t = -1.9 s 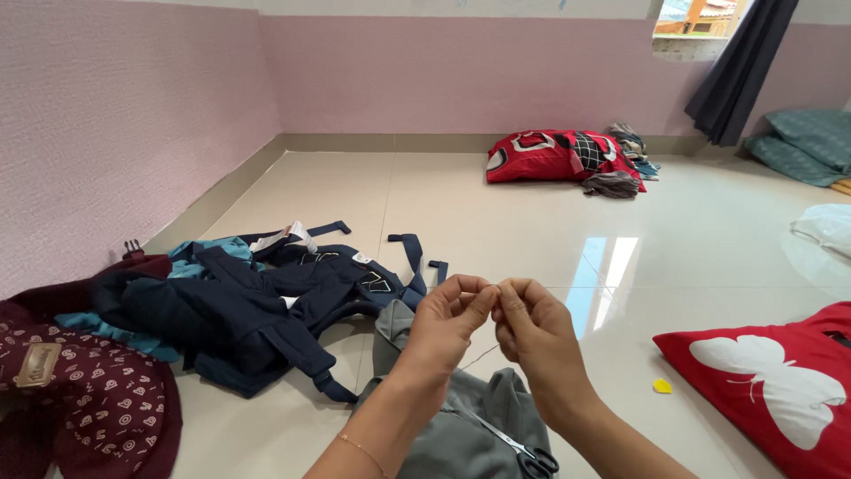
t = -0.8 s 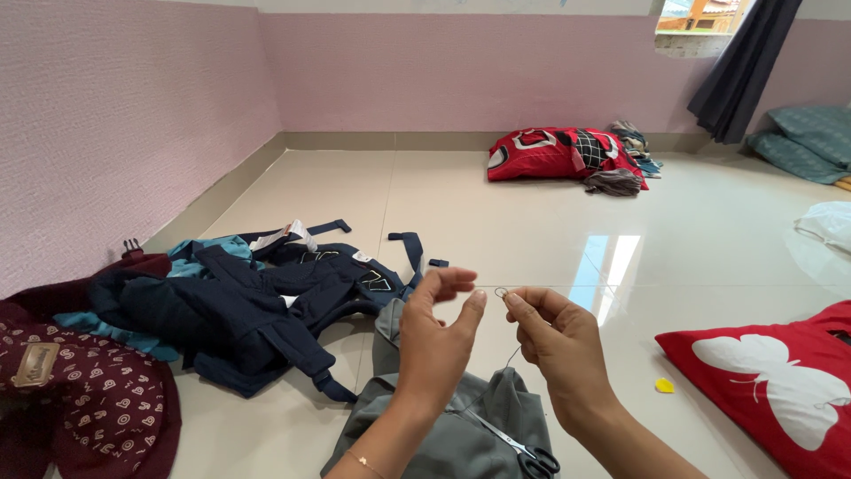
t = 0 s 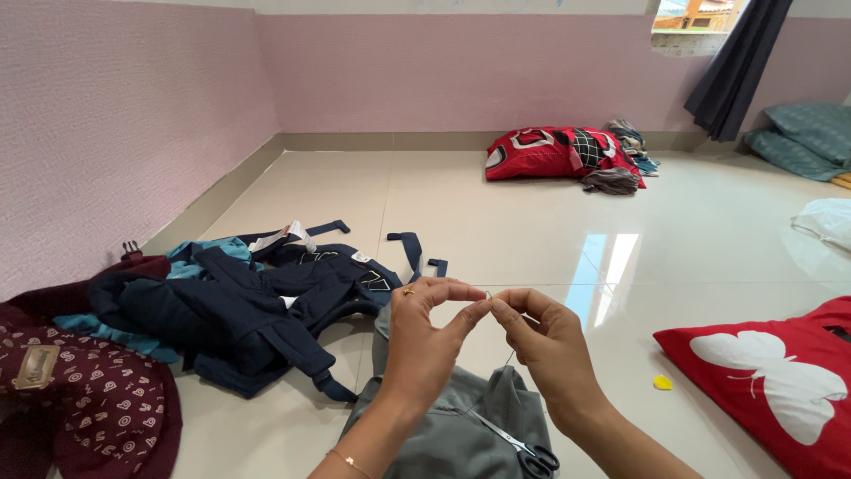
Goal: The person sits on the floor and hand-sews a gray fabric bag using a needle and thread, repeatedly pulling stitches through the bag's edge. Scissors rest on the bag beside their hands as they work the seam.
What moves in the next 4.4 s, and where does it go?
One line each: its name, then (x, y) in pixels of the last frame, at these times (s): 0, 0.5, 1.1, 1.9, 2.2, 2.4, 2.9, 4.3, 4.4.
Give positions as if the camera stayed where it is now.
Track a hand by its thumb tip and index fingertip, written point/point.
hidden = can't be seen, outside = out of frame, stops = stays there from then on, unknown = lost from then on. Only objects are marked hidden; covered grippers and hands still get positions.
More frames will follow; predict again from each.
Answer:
gray fabric bag: (463, 420) (463, 420) (463, 420) (463, 420) (463, 420) (463, 420) (463, 420) (459, 369) (458, 370)
sewing needle with dark thread: (489, 297) (478, 303) (485, 303) (467, 315) (467, 312) (464, 321) (522, 347) (485, 373) (479, 383)
left hand: (488, 307)/(480, 303) (476, 301)/(471, 309) (482, 314)/(474, 297) (450, 325)/(448, 325) (440, 318)/(431, 323) (389, 284)/(394, 291) (351, 303)/(356, 310) (470, 369)/(461, 374) (466, 377)/(460, 380)
right hand: (496, 305)/(491, 314) (491, 309)/(485, 314) (494, 305)/(489, 311) (479, 308)/(480, 317) (482, 308)/(487, 317) (493, 330)/(498, 341) (528, 344)/(539, 362) (487, 375)/(514, 394) (479, 392)/(507, 406)

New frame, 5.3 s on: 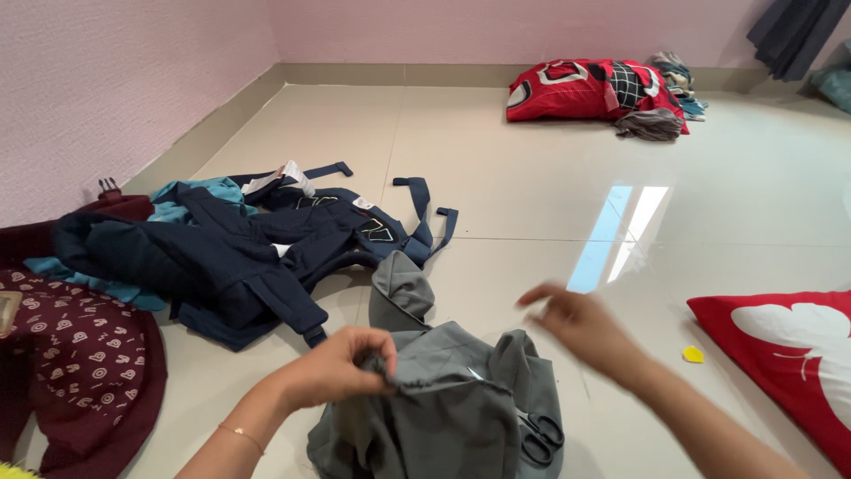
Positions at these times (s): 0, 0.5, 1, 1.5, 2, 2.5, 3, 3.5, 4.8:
gray fabric bag: (439, 397) (432, 396) (425, 390) (434, 388) (455, 413) (451, 429) (458, 419) (459, 430) (474, 425)
sewing needle with dark thread: hidden hidden hidden hidden (500, 274) (471, 354) (481, 373) (475, 379) (505, 363)
left hand: (391, 394)/(386, 380) (397, 457)/(374, 432) (386, 411)/(387, 404) (419, 416)/(421, 394) (441, 414)/(435, 407) (458, 411)/(461, 402) (456, 404)/(454, 397) (479, 414)/(475, 393) (470, 429)/(472, 394)
right hand: (527, 318)/(522, 308) (469, 408)/(464, 390) (441, 439)/(443, 408) (451, 416)/(443, 402) (515, 247)/(509, 249) (482, 351)/(479, 362) (488, 382)/(496, 390) (502, 371)/(511, 373) (515, 360)/(519, 371)

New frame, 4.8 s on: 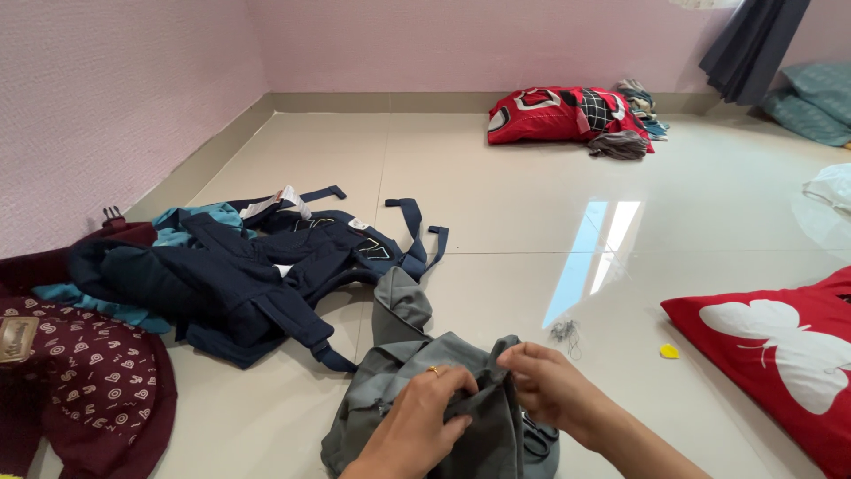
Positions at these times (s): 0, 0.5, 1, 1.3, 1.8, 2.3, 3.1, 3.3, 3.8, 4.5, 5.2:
gray fabric bag: (472, 419) (475, 406) (406, 391) (401, 393) (403, 397) (402, 398) (470, 389) (479, 398) (464, 399) (472, 423) (473, 418)
sewing needle with dark thread: (497, 363) (505, 338) (500, 341) (499, 344) (501, 342) (501, 339) (576, 339) (566, 343) (486, 408) (483, 387) (493, 384)
left hand: (469, 422)/(470, 390) (500, 432)/(488, 389) (504, 414)/(496, 410) (504, 415)/(486, 370) (514, 413)/(506, 397) (516, 407)/(499, 375) (486, 417)/(477, 420) (483, 417)/(474, 418) (486, 428)/(480, 419) (477, 394)/(474, 375) (471, 386)/(466, 388)
right hand: (507, 360)/(511, 370) (523, 319)/(512, 328) (519, 325)/(505, 333) (518, 326)/(502, 335) (520, 326)/(503, 334) (520, 323)/(503, 331) (610, 292)/(610, 292) (616, 308)/(628, 299) (497, 422)/(489, 410) (505, 375)/(503, 384) (511, 385)/(516, 394)

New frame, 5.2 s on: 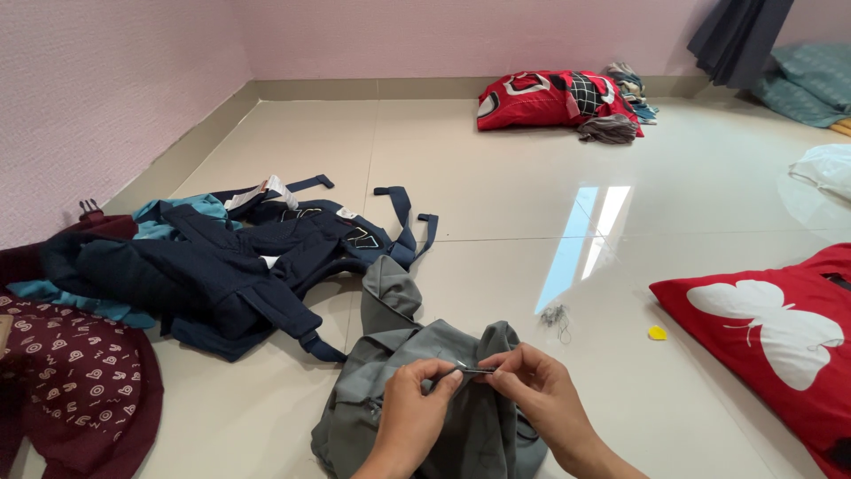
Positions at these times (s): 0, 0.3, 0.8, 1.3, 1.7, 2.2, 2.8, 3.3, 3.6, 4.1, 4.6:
gray fabric bag: (459, 406) (461, 407) (460, 408) (459, 407) (458, 408) (460, 408) (458, 409) (462, 410) (461, 411) (439, 410) (442, 407)
sewing needle with dark thread: (479, 371) (481, 371) (477, 367) (477, 368) (473, 373) (467, 368) (469, 352) (492, 215) (577, 118) (708, 35) (536, 199)
left hand: (457, 374)/(452, 376) (458, 374)/(455, 382) (456, 367)/(456, 381) (453, 365)/(454, 379) (455, 368)/(454, 377) (458, 369)/(454, 366) (456, 370)/(454, 367) (454, 377)/(451, 371) (449, 382)/(445, 376) (408, 381)/(404, 382) (424, 334)/(417, 336)
right hand: (497, 372)/(502, 380) (498, 370)/(505, 381) (498, 376)/(501, 384) (494, 375)/(495, 380) (485, 381)/(485, 385) (477, 371)/(480, 371) (467, 328)/(467, 346) (518, 178)/(519, 194) (595, 97)/(588, 113) (730, 11)/(715, 40) (547, 184)/(545, 188)

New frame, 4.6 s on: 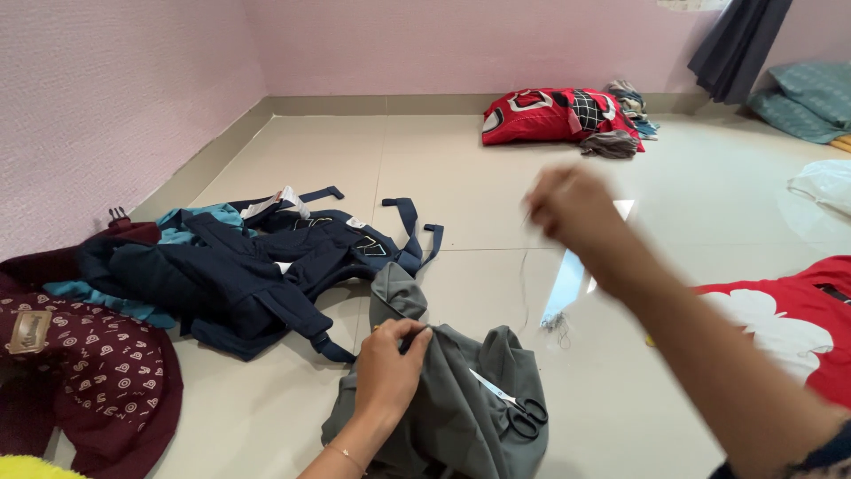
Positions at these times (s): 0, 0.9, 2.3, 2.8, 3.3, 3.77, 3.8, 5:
sewing needle with dark thread: (531, 206) (449, 347) (460, 334) (469, 211) (489, 13) (457, 145) (451, 195) (453, 367)
left hand: (428, 331)/(422, 333) (437, 334)/(432, 336) (442, 345)/(440, 344) (443, 355)/(439, 349) (440, 364)/(437, 356) (439, 354)/(432, 354) (442, 353)/(434, 353) (442, 361)/(439, 362)
right hand: (540, 193)/(539, 196) (456, 353)/(453, 355) (448, 331)/(448, 337) (477, 199)/(469, 207) (485, 8)/(477, 35) (469, 176)/(464, 179) (457, 213)/(452, 213) (461, 379)/(461, 386)

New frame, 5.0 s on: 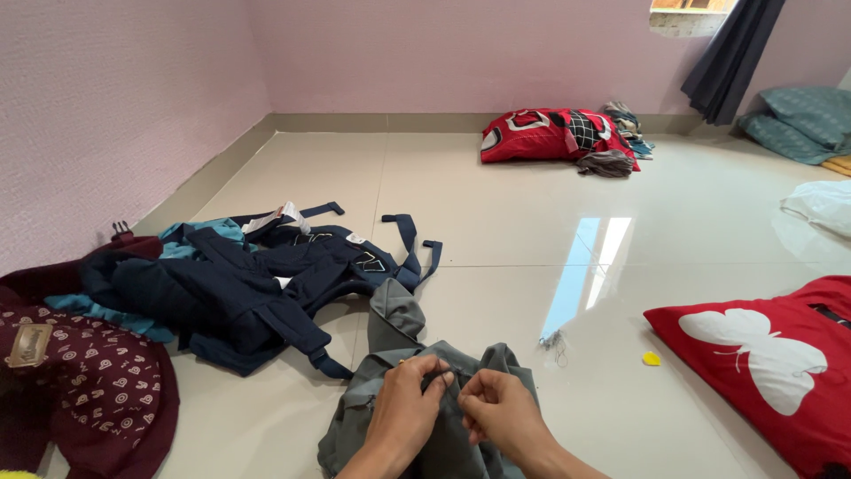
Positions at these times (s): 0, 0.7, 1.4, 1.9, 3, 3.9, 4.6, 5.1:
sewing needle with dark thread: (456, 383) (459, 378) (452, 374) (499, 292) (560, 107) (453, 390) (456, 385) (454, 378)
left hand: (446, 378)/(442, 379) (458, 382)/(443, 360) (448, 391)/(435, 311) (454, 396)/(446, 362) (447, 390)/(449, 382) (444, 385)/(434, 382) (451, 389)/(446, 386) (447, 379)/(450, 379)
right hand: (464, 396)/(464, 403) (462, 376)/(464, 383) (458, 356)/(455, 374) (506, 284)/(494, 298) (592, 95)/(586, 117) (462, 403)/(464, 407) (462, 385)/(463, 385) (462, 374)/(453, 380)

